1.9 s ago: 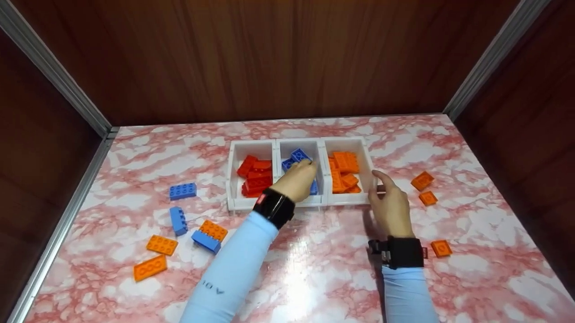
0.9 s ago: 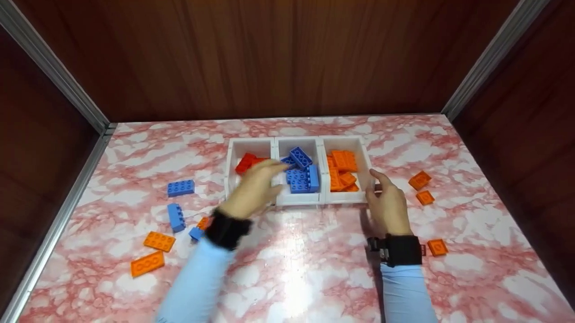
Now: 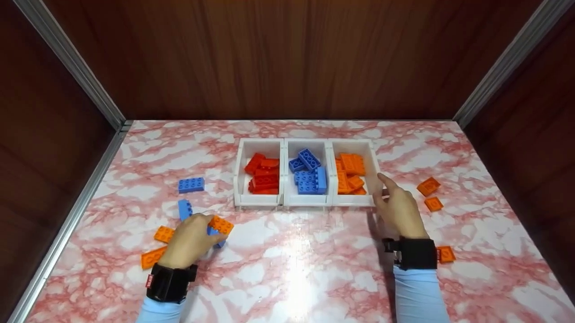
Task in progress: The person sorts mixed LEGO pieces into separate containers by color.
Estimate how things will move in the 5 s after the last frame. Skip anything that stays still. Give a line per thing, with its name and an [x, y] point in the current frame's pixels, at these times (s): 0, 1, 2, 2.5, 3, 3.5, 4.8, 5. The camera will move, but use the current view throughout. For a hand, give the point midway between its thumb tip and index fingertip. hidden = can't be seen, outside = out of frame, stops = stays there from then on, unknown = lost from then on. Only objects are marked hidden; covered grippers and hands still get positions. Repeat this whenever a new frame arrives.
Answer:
blue LEGO brick: [216, 236] [240, 188] [315, 180] [310, 179] stops
orange LEGO brick: [429, 187] [429, 187] [429, 187] [429, 187] [429, 187] [429, 187] [397, 143] [369, 152]
left hand: [225, 223] [253, 183] [326, 173] [305, 160] [249, 164] [244, 173] stops
right hand: [381, 180] [381, 181] [380, 181] [380, 181] [380, 181] [405, 182] [399, 142] [372, 149]

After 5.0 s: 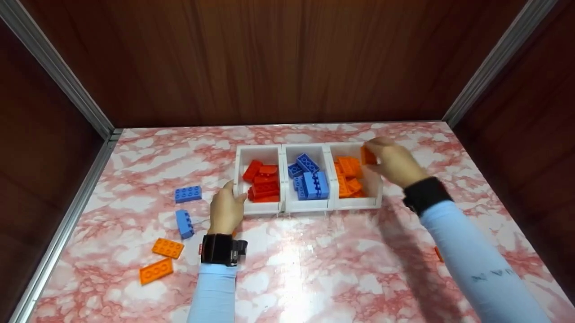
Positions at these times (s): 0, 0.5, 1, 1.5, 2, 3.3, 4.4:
orange LEGO brick: [368, 155] [356, 165] stops
small square orange LEGO brick: [430, 203] [430, 203] [430, 203] [430, 203] [432, 209] [362, 174] [357, 179]
right hand: [370, 152] [363, 160] [395, 148] [428, 188] [429, 207] [368, 174] [369, 180]

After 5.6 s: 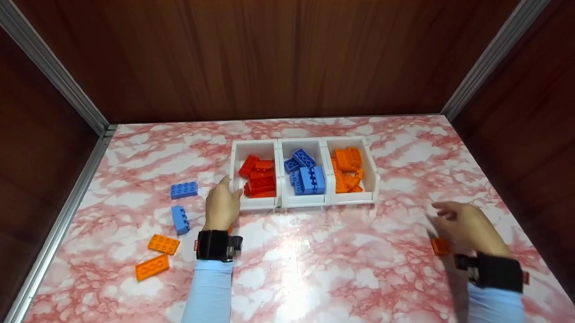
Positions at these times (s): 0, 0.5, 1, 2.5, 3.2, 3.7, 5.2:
small square orange LEGO brick: [440, 246] [438, 244] [435, 241] [360, 182] stops
blue LEGO brick: [180, 220] [180, 220] [180, 220] [180, 220] [180, 220] [180, 220] [291, 168]
left hand: [240, 179] [240, 179] [240, 179] [240, 178] [240, 179] [231, 177] [298, 165]
right hand: [433, 208] [432, 237] [429, 238] [367, 176] [379, 174] stops

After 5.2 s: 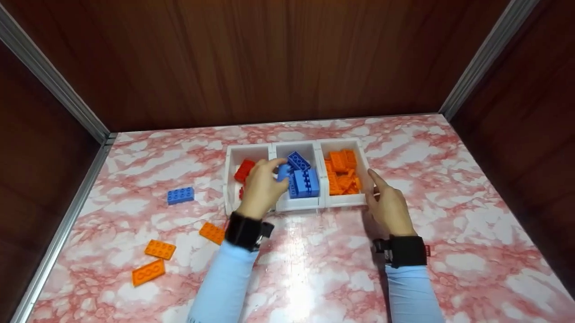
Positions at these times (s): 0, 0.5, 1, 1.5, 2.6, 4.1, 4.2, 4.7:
flat orange LEGO brick: [212, 233] [212, 233] [212, 233] hidden [219, 235] [357, 181] stops
left hand: [291, 168] [291, 175] [293, 176] [252, 180] [227, 234] [365, 178] [369, 178] [362, 178]

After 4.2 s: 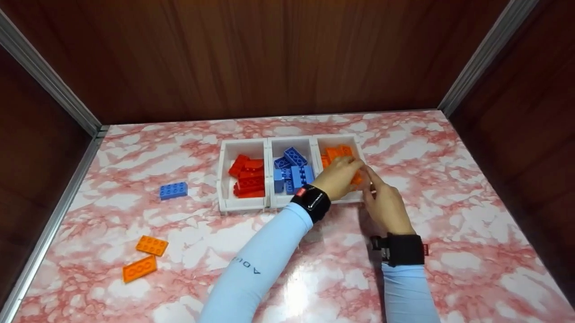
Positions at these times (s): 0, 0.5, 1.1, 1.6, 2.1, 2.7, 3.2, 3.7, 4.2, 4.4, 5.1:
flat orange LEGO brick: [152, 246] [152, 246] [152, 246] [152, 246] [158, 246] [179, 221] [280, 179] [340, 175] [336, 172] stops
left hand: [365, 175] [358, 175] [262, 160] [178, 203] [171, 239] [192, 215] [292, 177] [348, 174] [343, 169] [332, 170] [206, 217]

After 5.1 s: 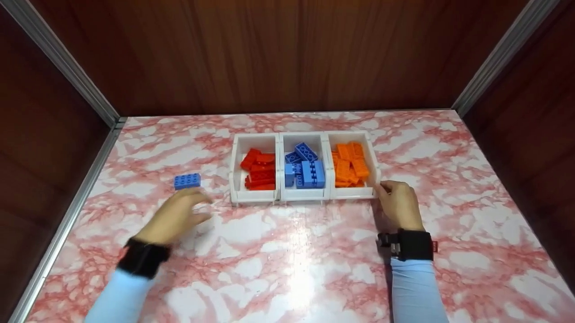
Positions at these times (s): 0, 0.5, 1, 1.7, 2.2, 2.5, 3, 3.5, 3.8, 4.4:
flat orange LEGO brick: [156, 252] [155, 251] [152, 254] [159, 243] [206, 200] [263, 175] [342, 155] [350, 157] [349, 155] [343, 152]
left hand: [219, 207] [176, 245] [165, 250] [174, 239] [221, 195] [276, 172] [348, 149] [354, 145] [352, 144] [318, 128]

